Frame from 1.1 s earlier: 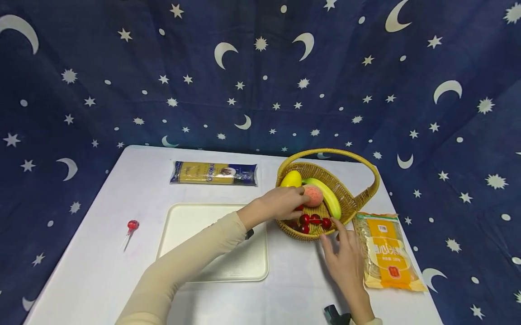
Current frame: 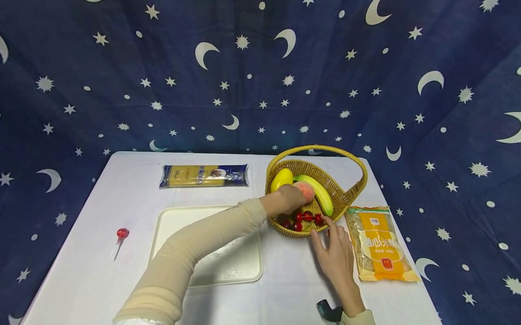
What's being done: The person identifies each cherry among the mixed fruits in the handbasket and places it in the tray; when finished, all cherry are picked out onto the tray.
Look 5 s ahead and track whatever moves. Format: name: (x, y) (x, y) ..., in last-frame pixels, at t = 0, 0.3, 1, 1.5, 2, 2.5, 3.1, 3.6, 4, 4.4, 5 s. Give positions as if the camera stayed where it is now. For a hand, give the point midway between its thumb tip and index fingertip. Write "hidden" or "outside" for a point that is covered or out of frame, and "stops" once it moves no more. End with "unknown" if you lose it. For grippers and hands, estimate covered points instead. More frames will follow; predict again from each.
dark red cherry: hidden hidden hidden hidden hidden (202, 206) (183, 221) stops
left hand: (297, 208) (294, 209) (299, 206) (289, 200) (266, 196) (207, 206) (186, 222) (186, 229) (189, 223) (203, 214) (232, 207)

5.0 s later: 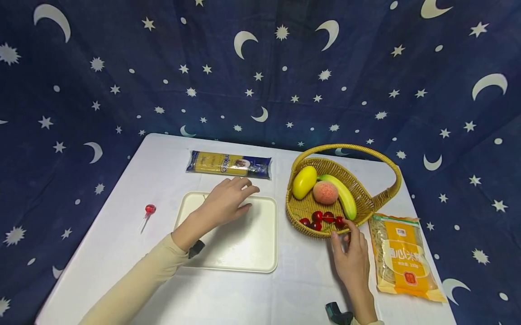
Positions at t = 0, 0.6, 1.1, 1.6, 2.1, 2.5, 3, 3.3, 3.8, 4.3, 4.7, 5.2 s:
dark red cherry: (304, 222) (304, 222) hidden hidden hidden hidden hidden (318, 202) (313, 191) (284, 188) (248, 197) (227, 209)
left hand: (256, 198) (311, 207) (329, 218) (315, 220) (315, 220) (311, 219) (312, 221) (323, 210) (322, 198) (291, 196) (256, 201) (234, 212)

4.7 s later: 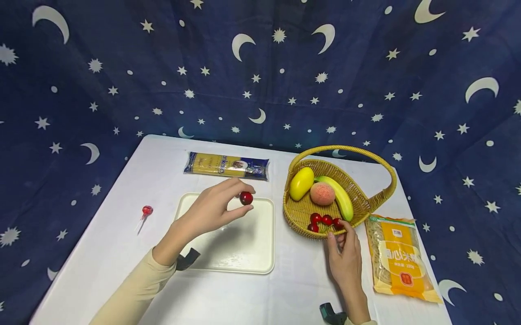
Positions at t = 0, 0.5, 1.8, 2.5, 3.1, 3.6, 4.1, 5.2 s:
dark red cherry: (246, 198) (225, 209) (224, 216) stops
left hand: (254, 202) (231, 213) (229, 219) (232, 216) (249, 209) (284, 209) (313, 217) (322, 222)

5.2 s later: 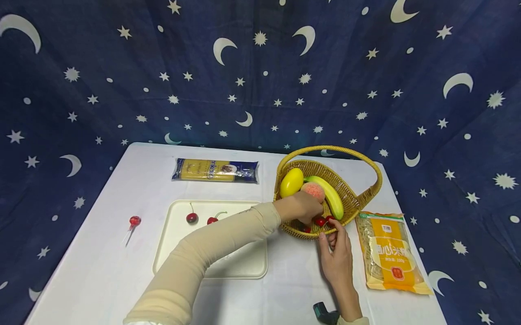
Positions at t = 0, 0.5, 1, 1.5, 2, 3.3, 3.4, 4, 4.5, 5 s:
red cherry: hidden hidden (312, 213) (310, 202) (283, 195) (240, 211) (239, 214) (239, 218) (240, 218) (242, 214)
left hand: (312, 222) (306, 221) (314, 219) (314, 207) (288, 200) (245, 214) (244, 217) (244, 221) (245, 220) (247, 216)

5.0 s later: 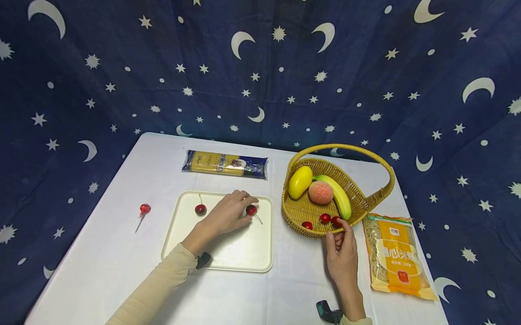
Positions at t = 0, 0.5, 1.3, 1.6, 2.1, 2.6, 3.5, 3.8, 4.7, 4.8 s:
red cherry: (307, 225) (307, 225) (307, 225) (307, 225) hidden hidden (317, 219) (320, 211) (273, 202) (263, 206)
left hand: (256, 211) (267, 205) (305, 199) (318, 203) (315, 222) (313, 223) (318, 222) (321, 214) (274, 206) (264, 209)

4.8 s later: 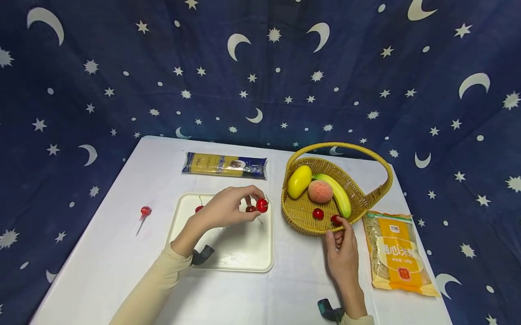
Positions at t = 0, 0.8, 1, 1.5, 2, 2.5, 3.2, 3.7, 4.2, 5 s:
red cherry: (262, 206) (217, 225) (210, 227) (200, 230) stops
left hand: (263, 208) (219, 227) (211, 230) (200, 234) (197, 236) (205, 232) (252, 217) (299, 212) (330, 214) (321, 216)

